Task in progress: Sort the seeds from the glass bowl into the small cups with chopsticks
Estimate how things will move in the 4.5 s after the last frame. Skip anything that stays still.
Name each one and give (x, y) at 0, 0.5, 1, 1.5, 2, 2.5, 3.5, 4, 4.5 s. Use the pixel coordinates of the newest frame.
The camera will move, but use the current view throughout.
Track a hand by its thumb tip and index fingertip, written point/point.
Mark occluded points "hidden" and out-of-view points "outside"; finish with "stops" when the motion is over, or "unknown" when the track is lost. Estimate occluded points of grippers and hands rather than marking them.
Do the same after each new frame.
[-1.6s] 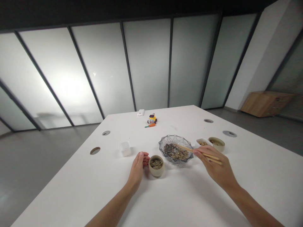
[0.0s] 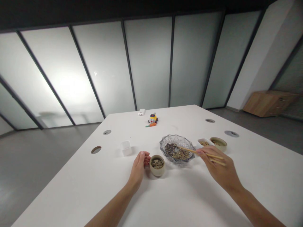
pair of wooden chopsticks: (201, 154) (199, 153) (197, 154) (203, 150) (195, 153) (210, 150) (205, 152) stops
right hand: (199, 151)/(196, 153) (196, 152)/(193, 153) (195, 152)/(192, 153) (204, 145)/(200, 147) (204, 146)/(203, 149) (210, 144)/(205, 147) (204, 149)/(200, 151) (204, 147)/(201, 150) (202, 149)/(199, 151)

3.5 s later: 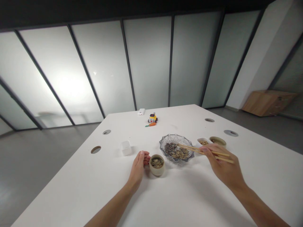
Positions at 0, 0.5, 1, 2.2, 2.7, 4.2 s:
pair of wooden chopsticks: (204, 151) (204, 151) (202, 151) (199, 147) (212, 147) (197, 156)
right hand: (204, 148)/(200, 150) (204, 147)/(200, 150) (201, 148)/(198, 150) (208, 140)/(209, 142) (216, 140)/(210, 144) (205, 148)/(200, 152)

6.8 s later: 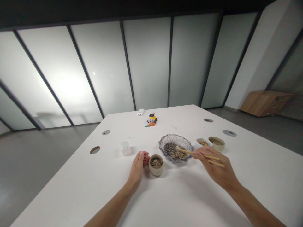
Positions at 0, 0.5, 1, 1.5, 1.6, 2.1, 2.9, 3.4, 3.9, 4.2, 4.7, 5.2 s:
pair of wooden chopsticks: (199, 156) (201, 154) (197, 153) (200, 151) (196, 155) (208, 150) (201, 152) (203, 150) (209, 148) (199, 151) stops
right hand: (196, 153)/(194, 155) (200, 150)/(196, 153) (196, 151)/(193, 152) (205, 146)/(199, 150) (204, 147)/(197, 153) (209, 145)/(203, 147) (199, 150)/(196, 151) (202, 147)/(199, 148) (210, 142)/(205, 145) (198, 149)/(196, 151) stops

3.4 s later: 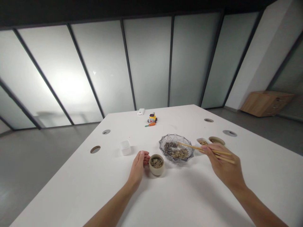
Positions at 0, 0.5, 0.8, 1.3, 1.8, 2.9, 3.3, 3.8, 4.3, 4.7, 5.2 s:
pair of wooden chopsticks: (204, 150) (210, 147) (200, 151) (201, 151) (201, 152) (200, 151) (198, 153) (204, 147) (198, 145) (202, 150) (199, 152)
right hand: (203, 147)/(200, 148) (210, 141)/(206, 145) (199, 148)/(196, 151) (200, 148)/(197, 150) (199, 149)/(196, 150) (199, 149)/(196, 150) (197, 151)/(194, 152) (205, 144)/(201, 146) (211, 140)/(210, 142) (212, 142)/(205, 148) (196, 151)/(194, 153)

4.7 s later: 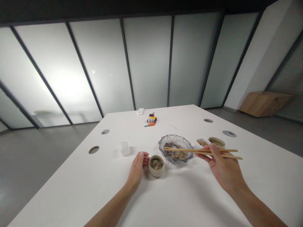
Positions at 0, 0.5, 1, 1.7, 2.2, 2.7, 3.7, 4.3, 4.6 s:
pair of wooden chopsticks: (202, 151) (199, 154) (205, 150) (195, 151) (210, 151) (200, 154) (206, 156) (207, 154) (208, 150)
right hand: (213, 144)/(205, 150) (196, 152)/(194, 154) (206, 144)/(202, 148) (206, 143)/(204, 146) (210, 147)/(205, 149) (199, 151)/(196, 153) (205, 151)/(202, 154) (208, 147)/(202, 151) (213, 142)/(207, 147)

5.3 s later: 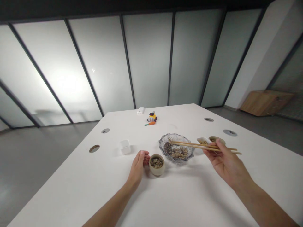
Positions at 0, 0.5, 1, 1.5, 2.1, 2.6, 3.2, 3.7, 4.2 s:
pair of wooden chopsticks: (204, 147) (201, 152) (206, 154) (204, 152) (200, 154) (200, 152) (202, 152) (201, 153) (203, 150)
right hand: (215, 139)/(213, 143) (209, 144)/(201, 149) (205, 149)/(200, 153) (203, 148)/(199, 150) (198, 151)/(195, 153) (199, 151)/(195, 151) (200, 150)/(197, 151) (198, 151)/(196, 152) (204, 145)/(200, 148)

